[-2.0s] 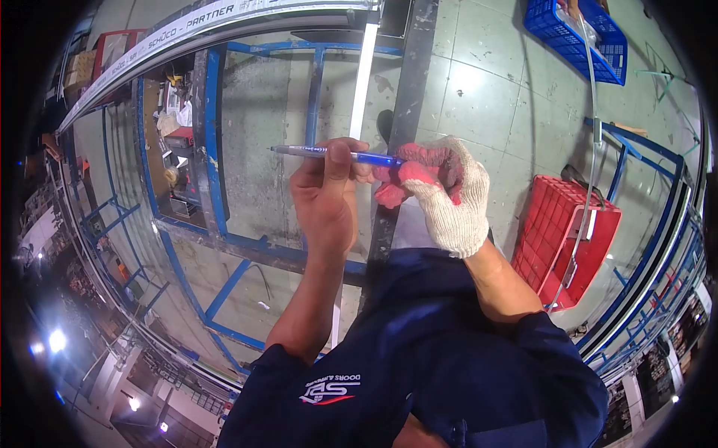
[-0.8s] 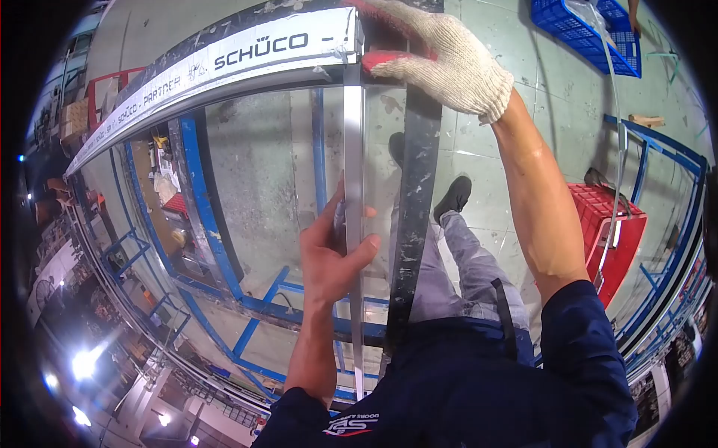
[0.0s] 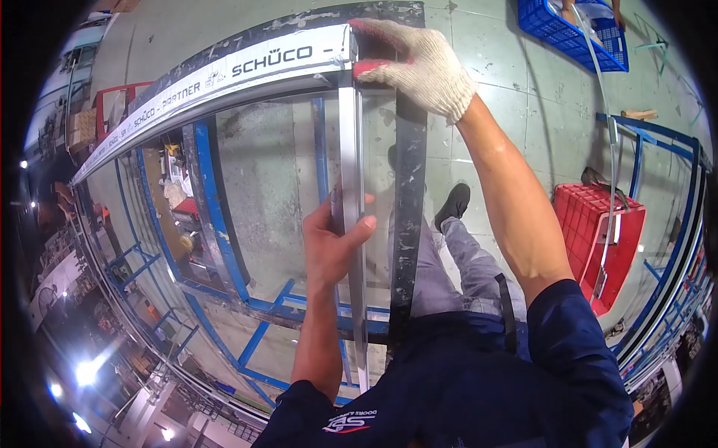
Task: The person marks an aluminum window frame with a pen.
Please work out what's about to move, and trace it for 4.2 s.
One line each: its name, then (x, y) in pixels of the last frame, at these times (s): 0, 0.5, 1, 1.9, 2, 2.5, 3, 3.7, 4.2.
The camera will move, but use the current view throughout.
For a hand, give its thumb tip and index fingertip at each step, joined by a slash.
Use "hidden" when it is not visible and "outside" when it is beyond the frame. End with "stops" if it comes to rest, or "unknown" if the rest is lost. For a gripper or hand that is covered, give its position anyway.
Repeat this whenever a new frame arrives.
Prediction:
blue and silver pen: (337, 205) (336, 203) (337, 204) (308, 293) (274, 305) (319, 292) (222, 293) (191, 345) (92, 241)
narrow silver aluminum bar: (352, 218) (352, 216) (353, 217) (362, 270) stops
white and red work glove: (424, 67) (424, 67) (430, 72) (437, 318) (434, 334) (439, 347) (372, 356) (254, 324) (124, 208)
left hand: (372, 221)/(365, 197) (370, 217)/(365, 198) (376, 212)/(364, 186) (336, 273)/(349, 280) (302, 274)/(323, 276) (344, 289)/(356, 298) (244, 283)/(259, 283) (196, 330)/(207, 324) (91, 221)/(105, 217)
right hand: (359, 77)/(357, 23) (358, 76)/(357, 26) (366, 77)/(370, 17) (400, 327)/(373, 294) (401, 353)/(370, 330) (413, 368)/(379, 353) (408, 425)/(372, 398) (536, 282)/(533, 259) (580, 197)/(579, 184)

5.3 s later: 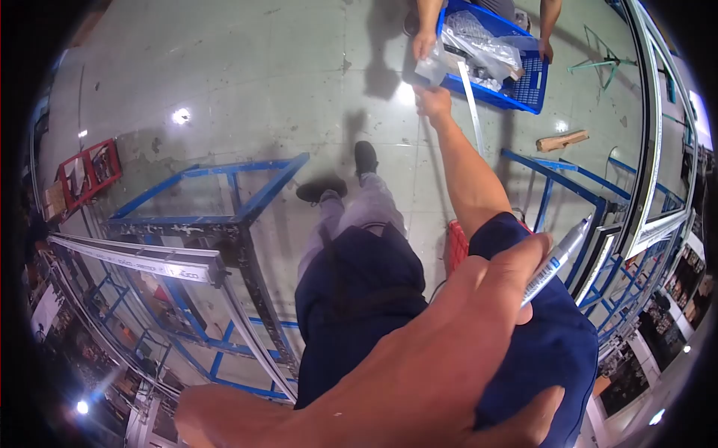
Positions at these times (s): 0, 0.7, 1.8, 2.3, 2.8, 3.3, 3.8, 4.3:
blue and silver pen: (550, 267) (346, 215) (268, 268) (229, 314) (223, 345) (232, 340) (240, 335) (239, 336)
narrow silver aluminum bar: (254, 345) (254, 345) (254, 345) (254, 345) (254, 345) (247, 324) (245, 318) (244, 313)
left hand: (535, 394)/(523, 230) (370, 232)/(345, 196) (287, 276)/(271, 255) (241, 309)/(245, 296) (236, 341)/(222, 329) (254, 334)/(241, 316) (251, 333)/(249, 326) (251, 333)/(249, 325)
right hand: (412, 88)/(424, 91) (440, 64)/(469, 47) (367, 104)/(362, 81) (406, 215)/(405, 211) (337, 257)/(337, 251) (222, 277)/(208, 263) stops

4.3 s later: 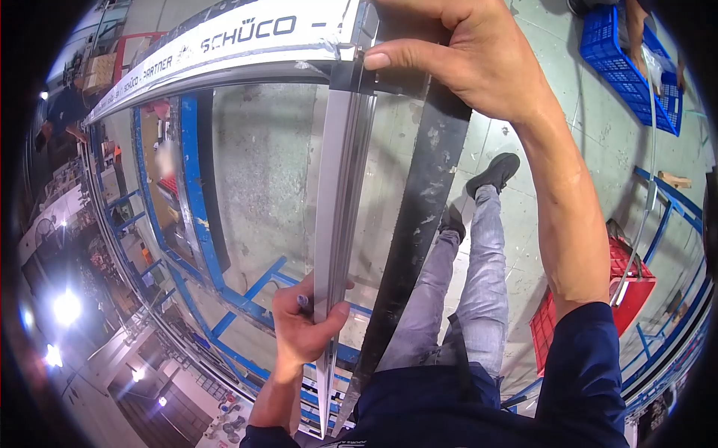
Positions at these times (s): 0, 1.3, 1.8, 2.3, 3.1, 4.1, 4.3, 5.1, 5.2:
blue and silver pen: (305, 305) (298, 299) (301, 303) (303, 299) (302, 297) (314, 294) (315, 290) (310, 284) (308, 289)
narrow silver aluminum bar: (332, 252) (344, 247) (328, 264) (317, 249) (317, 247) (296, 289) (285, 301) (278, 358) (276, 356)
left hand: (342, 307)/(344, 284) (344, 302)/(345, 279) (344, 303)/(346, 280) (344, 302)/(343, 272) (344, 303)/(344, 276) (342, 306)/(332, 254) (339, 308)/(332, 256) (335, 313)/(333, 300) (334, 319)/(332, 304)
right hand: (374, 58)/outside (402, 91)/(373, 8) (279, 141)/outside (286, 125)/(368, 4) (307, 109)/(399, 0) (297, 124)/(381, 31) (302, 127)/(378, 20) (298, 126)/(353, 63) (296, 127)/(345, 71)

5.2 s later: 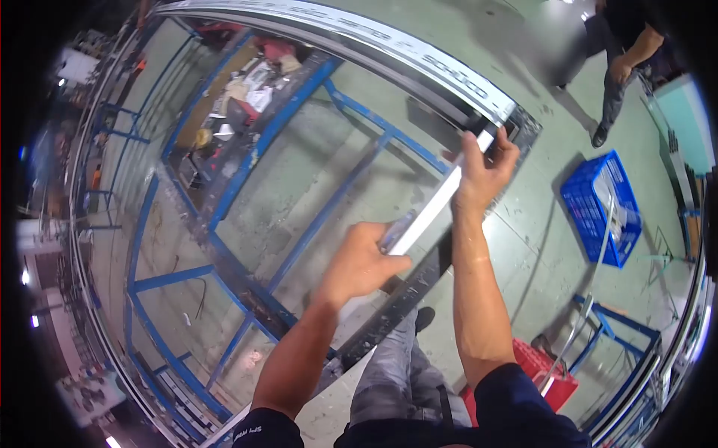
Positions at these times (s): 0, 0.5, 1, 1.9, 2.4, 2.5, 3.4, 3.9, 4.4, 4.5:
narrow silver aluminum bar: (398, 246) (403, 256) (385, 278) (385, 268) (384, 270) (384, 271) (380, 269) (403, 236) (409, 233) (418, 227)
left hand: (408, 260)/(402, 253) (402, 261)/(399, 243) (398, 265)/(395, 250) (403, 263)/(402, 247) (403, 263)/(400, 248) (403, 263)/(400, 249) (401, 262)/(400, 245) (408, 251)/(408, 214) stops

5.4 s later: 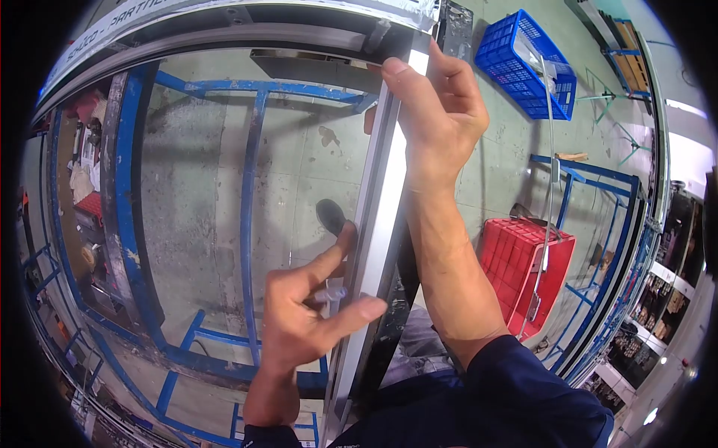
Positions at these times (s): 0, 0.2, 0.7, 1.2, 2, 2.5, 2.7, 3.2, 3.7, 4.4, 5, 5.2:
blue and silver pen: (325, 296) (284, 235) (291, 188) (362, 99) (381, 79) (382, 76) (382, 77) (382, 73) (386, 72) stops
narrow silver aluminum bar: (369, 263) (367, 263) (370, 261) (371, 250) (376, 242) (377, 242) (376, 243) (377, 244) (377, 243) (379, 242) (381, 244) (382, 248)
left hand: (377, 298)/(344, 232) (290, 254)/(316, 228) (284, 218)/(297, 185) (359, 123)/(352, 109) (376, 100)/(374, 96) (375, 102)/(372, 95) (377, 103)/(372, 94) (378, 97)/(371, 92) (377, 89)/(377, 89) (379, 90)/(379, 87) (384, 88)/(380, 86) (387, 86)/(381, 85)
right hand: (392, 66)/(409, 46) (393, 64)/(409, 47) (393, 66)/(407, 49) (397, 60)/(404, 47) (400, 61)/(411, 57) (402, 59)/(411, 55) (402, 60)/(413, 53) (402, 58)/(413, 55) (404, 58)/(412, 57) (408, 54)/(416, 51) stops

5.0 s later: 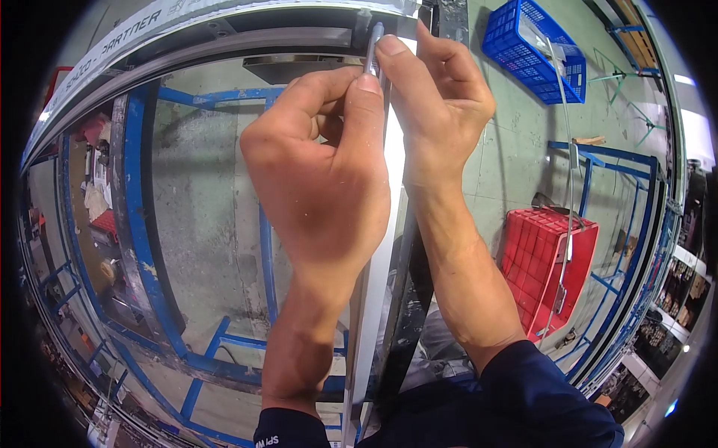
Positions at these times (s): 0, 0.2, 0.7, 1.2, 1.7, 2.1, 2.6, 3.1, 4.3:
blue and silver pen: (371, 60) (370, 60) (372, 61) (332, 112) (285, 121) (264, 219) (333, 242) (322, 237) (334, 239)
narrow silver aluminum bar: (383, 246) (385, 250) (385, 252) (384, 257) (375, 261) (375, 260) (371, 276) (361, 268) (385, 272)
left hand: (368, 80)/(366, 79) (371, 78)/(368, 78) (366, 83)/(361, 76) (328, 130)/(328, 123) (277, 142)/(309, 141) (257, 225)/(285, 216) (405, 292)/(371, 230) (384, 288)/(360, 228) (400, 287)/(363, 230)
right hand: (394, 40)/(401, 38) (392, 41)/(401, 42) (393, 42)/(399, 41) (394, 40)/(401, 34) (394, 38)/(401, 32) (393, 41)/(398, 37) (387, 44)/(395, 35) (369, 99)/(432, 64) (386, 79)/(414, 47)

